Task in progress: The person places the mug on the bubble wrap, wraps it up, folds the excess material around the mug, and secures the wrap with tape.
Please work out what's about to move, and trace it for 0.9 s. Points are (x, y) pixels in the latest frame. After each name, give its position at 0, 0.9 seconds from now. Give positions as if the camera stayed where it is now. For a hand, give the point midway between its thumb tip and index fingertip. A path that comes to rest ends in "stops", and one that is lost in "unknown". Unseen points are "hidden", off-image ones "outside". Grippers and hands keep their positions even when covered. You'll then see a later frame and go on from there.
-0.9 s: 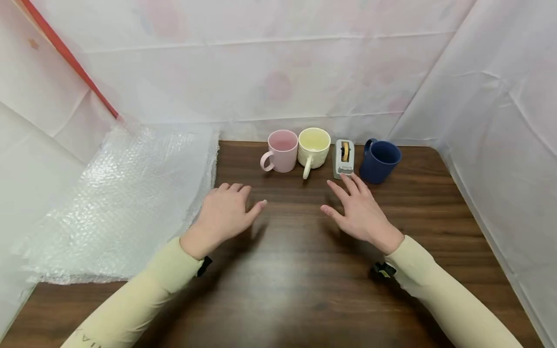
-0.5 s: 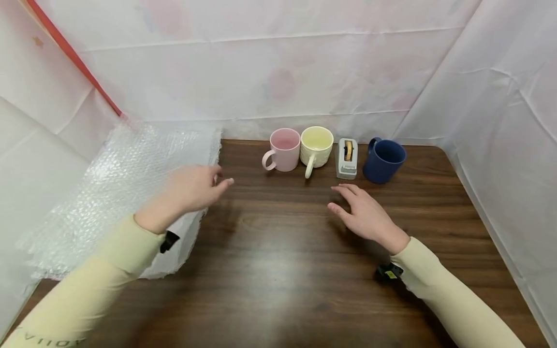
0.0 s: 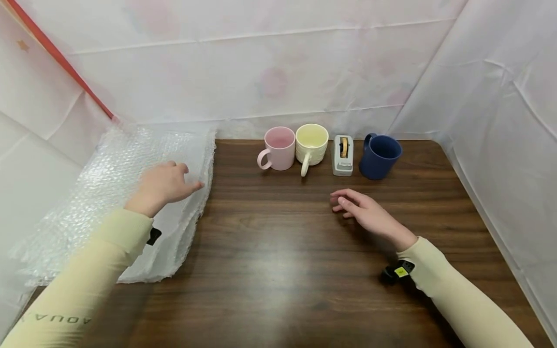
left hand: (186, 179) (175, 182)

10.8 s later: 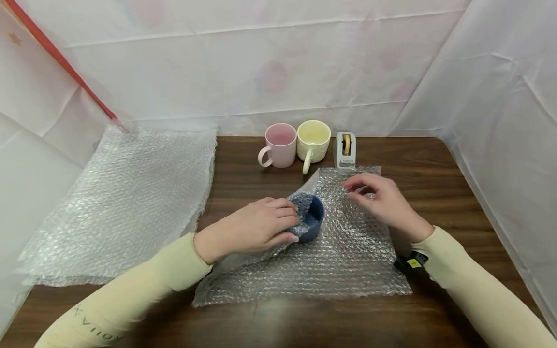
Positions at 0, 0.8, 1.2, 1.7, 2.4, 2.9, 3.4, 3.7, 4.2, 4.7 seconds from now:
bubble wrap sheet: (312, 247) (312, 248) (312, 250) (307, 252) (306, 252) (304, 252) (304, 252) (302, 252) stops
left hand: (291, 233) (293, 231) (294, 231) (293, 221) (295, 227) (296, 227) (296, 225) (295, 223) (252, 218) (236, 247)
right hand: (340, 190) (361, 189) (353, 191) (330, 190) (302, 209) (319, 216) (322, 220) (312, 227) (308, 229) (306, 228)

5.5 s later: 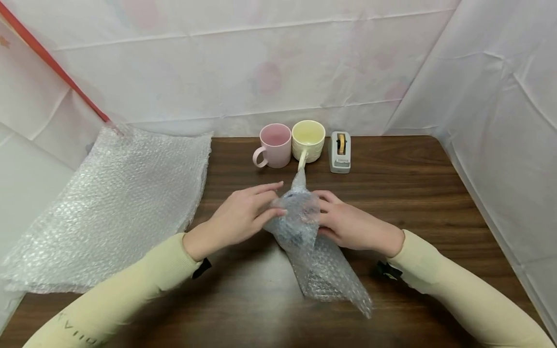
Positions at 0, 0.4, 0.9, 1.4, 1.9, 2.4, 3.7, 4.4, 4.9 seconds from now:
bubble wrap sheet: (313, 246) (310, 244) (310, 243) (313, 244) (313, 245) (310, 242) (302, 228) (301, 222) (300, 222)
left hand: (272, 214) (274, 204) (276, 196) (283, 211) (287, 227) (286, 228) (290, 225) stops
right hand: (302, 230) (309, 209) (302, 221) (302, 222) (302, 225) (319, 275) (303, 257) (295, 209) (293, 198)

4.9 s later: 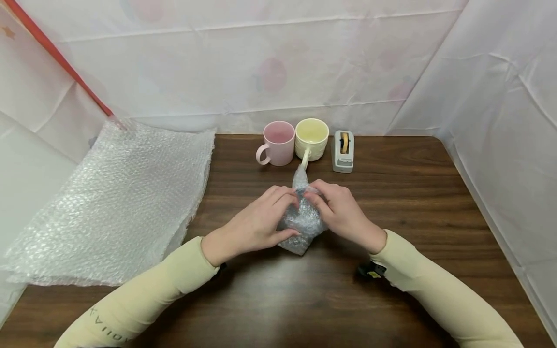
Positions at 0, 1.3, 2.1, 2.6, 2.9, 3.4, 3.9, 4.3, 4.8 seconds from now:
right hand: (297, 196) (313, 202) (311, 199) (333, 171) (346, 153) (336, 158) (337, 158) (338, 158) (340, 162)

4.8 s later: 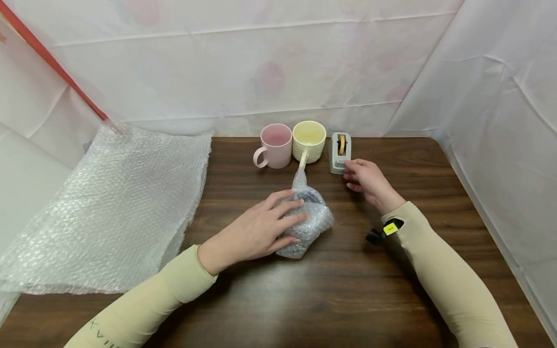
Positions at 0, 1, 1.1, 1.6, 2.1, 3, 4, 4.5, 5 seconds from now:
strip of clear tape: (344, 160) (344, 167) (344, 167) (343, 169) (343, 169) (344, 174) (310, 193) (302, 200) (306, 203)
right hand: (338, 163) (337, 172) (337, 173) (335, 174) (333, 176) (337, 182) (313, 198) (303, 202) (303, 202)

